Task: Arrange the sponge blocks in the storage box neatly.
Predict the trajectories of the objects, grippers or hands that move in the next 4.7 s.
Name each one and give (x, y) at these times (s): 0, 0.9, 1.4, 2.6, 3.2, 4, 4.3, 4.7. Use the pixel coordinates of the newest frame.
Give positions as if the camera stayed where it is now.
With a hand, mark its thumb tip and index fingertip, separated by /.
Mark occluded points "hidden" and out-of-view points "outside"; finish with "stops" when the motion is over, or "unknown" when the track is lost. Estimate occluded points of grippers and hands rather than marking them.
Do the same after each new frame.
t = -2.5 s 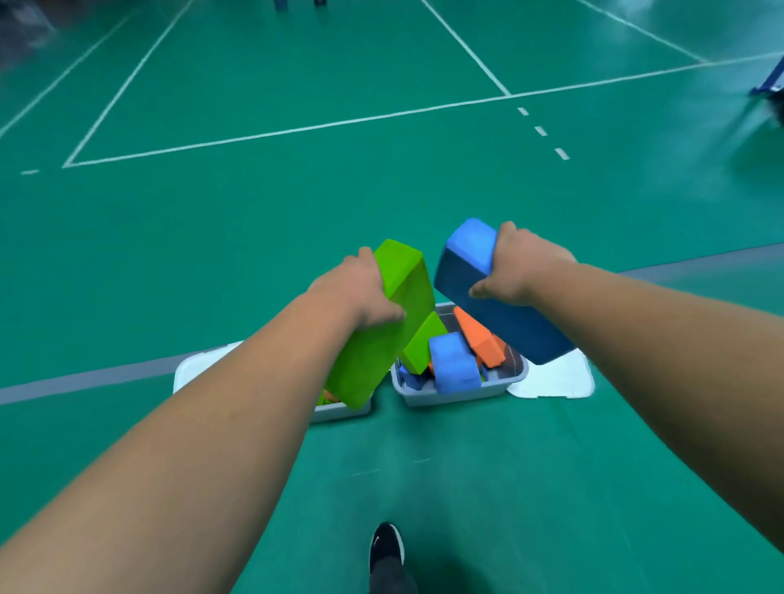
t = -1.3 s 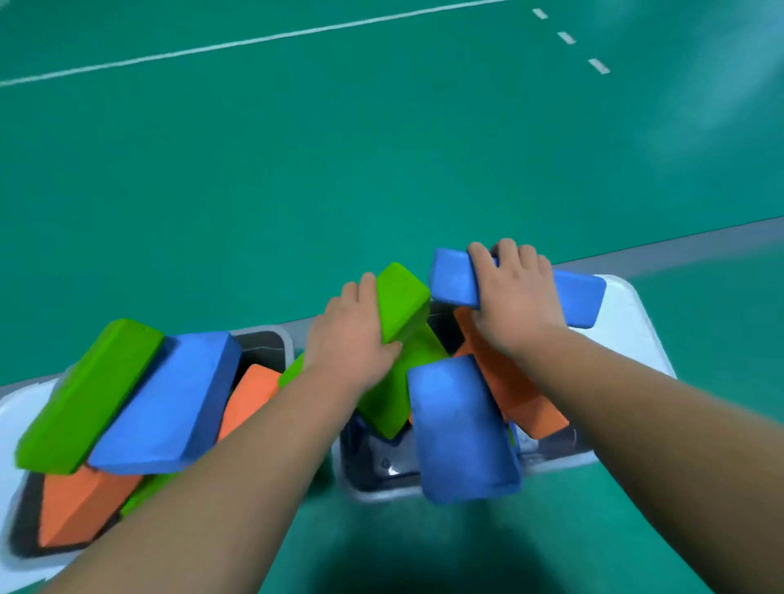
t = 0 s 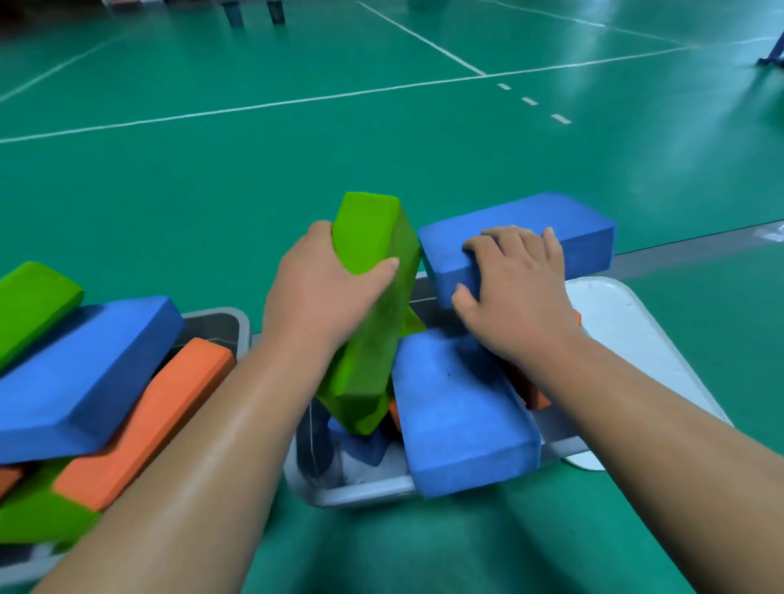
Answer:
green sponge block: (371, 300) (321, 305) (310, 324) (296, 362) (296, 362) (296, 362) (286, 365) (250, 364)
blue sponge block: (521, 242) (467, 244) (453, 246) (423, 230) (279, 262) (240, 297) (237, 301) (219, 297)
left hand: (395, 260)/(351, 252) (314, 286)/(279, 299) (283, 307)/(264, 286) (393, 281)/(389, 281) (251, 302)/(245, 304) (249, 288)/(255, 310) (245, 298)/(256, 318) (222, 292)/(213, 305)
right hand: (462, 290)/(473, 252) (429, 313)/(432, 262) (423, 312)/(423, 270) (461, 300)/(441, 269) (330, 312)/(310, 268) (290, 335)/(273, 273) (293, 338)/(306, 265) (280, 353)/(284, 275)

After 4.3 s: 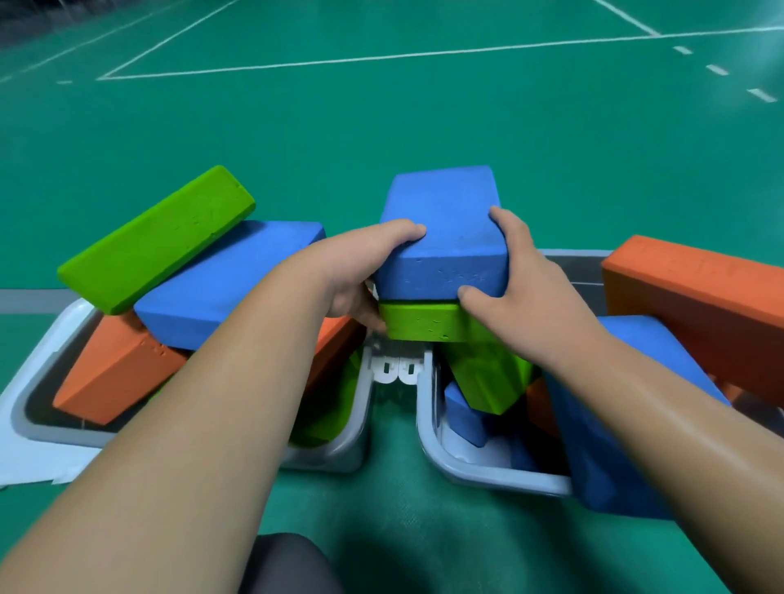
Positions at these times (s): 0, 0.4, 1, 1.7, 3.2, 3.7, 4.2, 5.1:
green sponge block: (426, 318) (398, 309) (442, 307) stops
blue sponge block: (441, 233) (421, 226) (434, 221) (462, 262) stops
orange sponge block: (698, 306) (698, 306) (698, 306) (727, 300) (533, 136) (423, 176) (410, 178) (399, 177)
left hand: (428, 236)/(424, 261) (406, 223)/(382, 239) (478, 186)/(469, 172) (662, 336)/(634, 306) (484, 183)/(505, 96) (423, 248)/(375, 155) (482, 235)/(416, 140) (662, 322)/(667, 297)
right hand: (467, 290)/(497, 211) (445, 304)/(467, 218) (571, 277)/(573, 233) (772, 345)/outside (583, 223)/(634, 111) (478, 241)/(486, 157) (510, 255)/(532, 154) (726, 328)/(714, 324)

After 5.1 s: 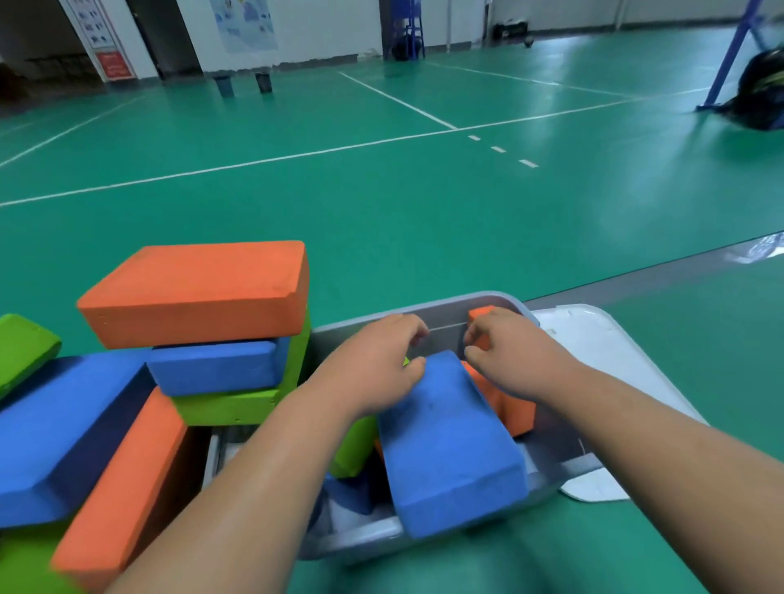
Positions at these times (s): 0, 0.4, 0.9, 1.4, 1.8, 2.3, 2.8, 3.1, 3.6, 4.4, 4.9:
blue sponge block: (447, 441) (452, 443) (445, 435) (436, 390) (437, 369) (397, 228) (238, 218) (213, 235) (110, 225) (76, 307) (59, 317)
left hand: (421, 359)/(424, 338) (473, 445)/(440, 379) (460, 491)/(457, 380) (455, 447)/(395, 386) (445, 391)/(397, 357) (423, 309)/(373, 236) (268, 271)/(198, 222) (244, 282)/(179, 236) (85, 251)/(27, 222) outside/(6, 342) (83, 453)/(114, 444)
right hand: (471, 350)/(468, 348) (481, 376)/(488, 386) (454, 386)/(475, 394) (476, 390)/(466, 379) (463, 395)/(464, 328) (432, 291)/(462, 207) (299, 287)/(299, 205) (284, 295)/(281, 221) (207, 311)/(172, 227) (172, 324)/(173, 305) (179, 331)/(183, 312)

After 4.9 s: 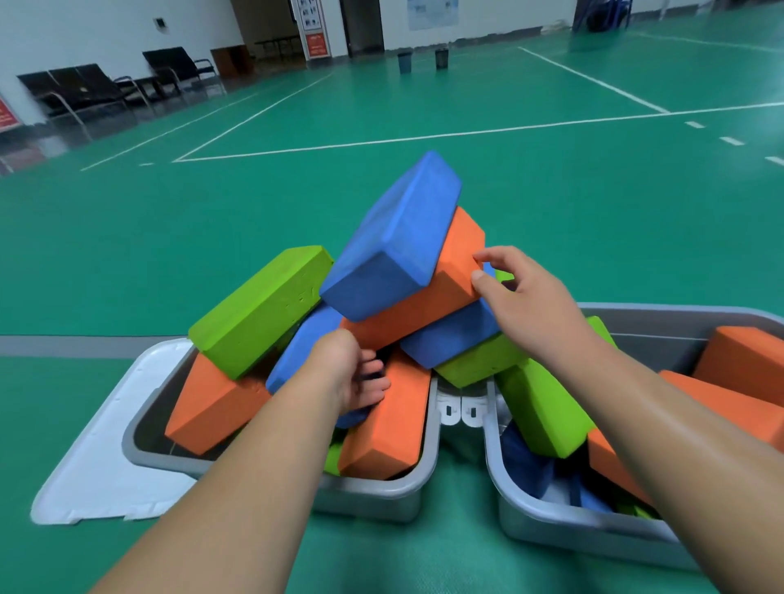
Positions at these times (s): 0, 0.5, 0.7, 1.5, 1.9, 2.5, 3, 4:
green sponge block: (480, 358) (480, 358) (480, 358) (478, 360) (475, 360) (478, 356) (474, 351) (457, 351)
blue sponge block: (451, 333) (451, 333) (451, 333) (464, 323) (462, 323) (470, 321) (475, 315) (468, 315)
orange sponge block: (426, 291) (426, 291) (426, 291) (429, 290) (429, 290) (434, 280) (439, 267) (435, 261)
blue sponge block: (394, 239) (394, 239) (394, 239) (394, 239) (395, 236) (423, 220) (454, 203) (468, 201)
left hand: (359, 353)/(378, 354) (405, 367)/(420, 352) (425, 375)/(426, 352) (450, 367)/(452, 364) (436, 305)/(443, 325) (439, 282)/(436, 303) (451, 267)/(436, 291) (452, 259)/(424, 278)
right hand: (475, 272)/(473, 256) (483, 333)/(484, 263) (485, 337)/(485, 263) (486, 337)/(485, 261) (483, 333)/(485, 261) (491, 344)/(510, 267) (497, 344)/(524, 272) (501, 349)/(521, 282)

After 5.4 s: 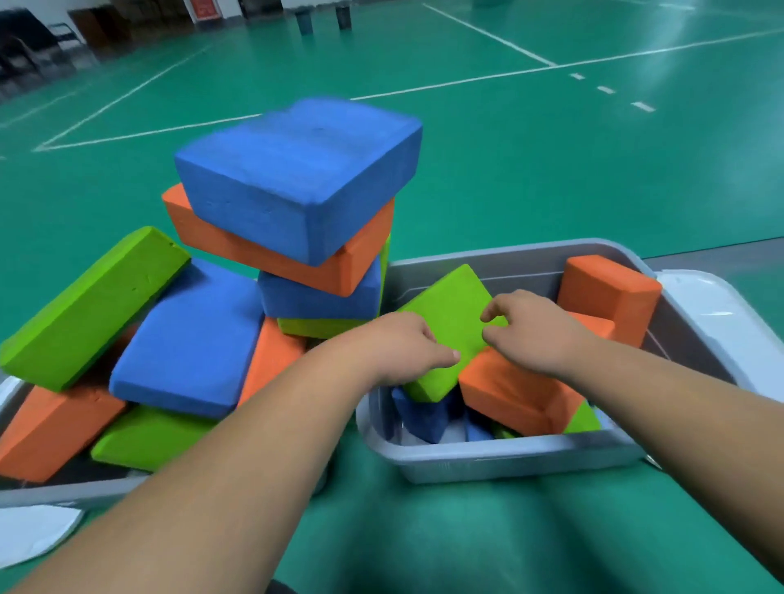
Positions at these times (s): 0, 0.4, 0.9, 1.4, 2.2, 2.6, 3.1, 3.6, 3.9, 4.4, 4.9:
orange sponge block: (529, 382) (529, 382) (557, 369) (550, 367) (585, 284) (575, 292) (578, 297) (603, 282) stops
green sponge block: (447, 328) (447, 328) (447, 328) (447, 328) (446, 329) (457, 341) (473, 357) (514, 268) (520, 307) (527, 313) (544, 319)
blue sponge block: (423, 414) (423, 414) (423, 414) (423, 414) (423, 414) (423, 414) (423, 414) (423, 414) (437, 374) stops
left hand: (462, 356)/(436, 359) (500, 365)/(479, 327) (572, 423)/(497, 357) (558, 412)/(502, 364) (480, 340)/(452, 304) (442, 335)/(431, 305) (493, 348)/(448, 324) (492, 341)/(502, 300) (450, 380)/(438, 356) (450, 406)/(420, 378) (454, 394)/(414, 359)
right hand: (485, 330)/(483, 320) (572, 355)/(581, 361) (597, 352)/(611, 331) (561, 338)/(607, 310) (593, 274)/(638, 235) (581, 292)/(617, 252) (577, 268)/(592, 243) (515, 264)/(562, 240) (513, 284)/(537, 248) (517, 299)/(545, 254) (533, 294)/(562, 259)

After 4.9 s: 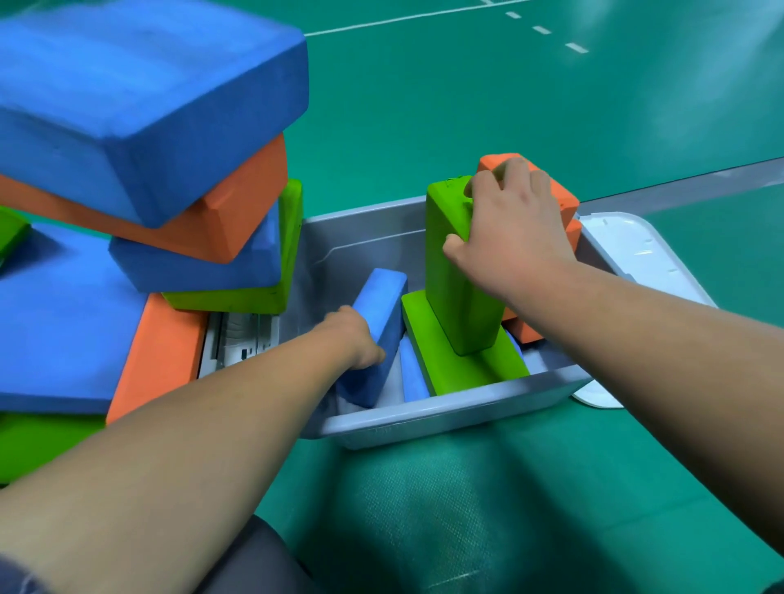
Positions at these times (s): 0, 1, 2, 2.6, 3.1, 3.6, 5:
green sponge block: (466, 266) (462, 256) (462, 256) (462, 256) (462, 256) (457, 292) (440, 275)
blue sponge block: (372, 336) (343, 330) (330, 328) (321, 314) (324, 313) (328, 304) (344, 331)
left hand: (382, 355)/(341, 322) (326, 362)/(336, 358) (276, 376)/(290, 357) (275, 375)/(290, 354) (293, 364)/(286, 372) (384, 334)/(375, 333) (339, 265)/(343, 257)
right hand: (449, 239)/(479, 197) (371, 328)/(373, 316) (322, 316)/(356, 269) (309, 296)/(341, 263) (334, 292)/(357, 261) (388, 228)/(393, 211) (449, 203)/(479, 214)

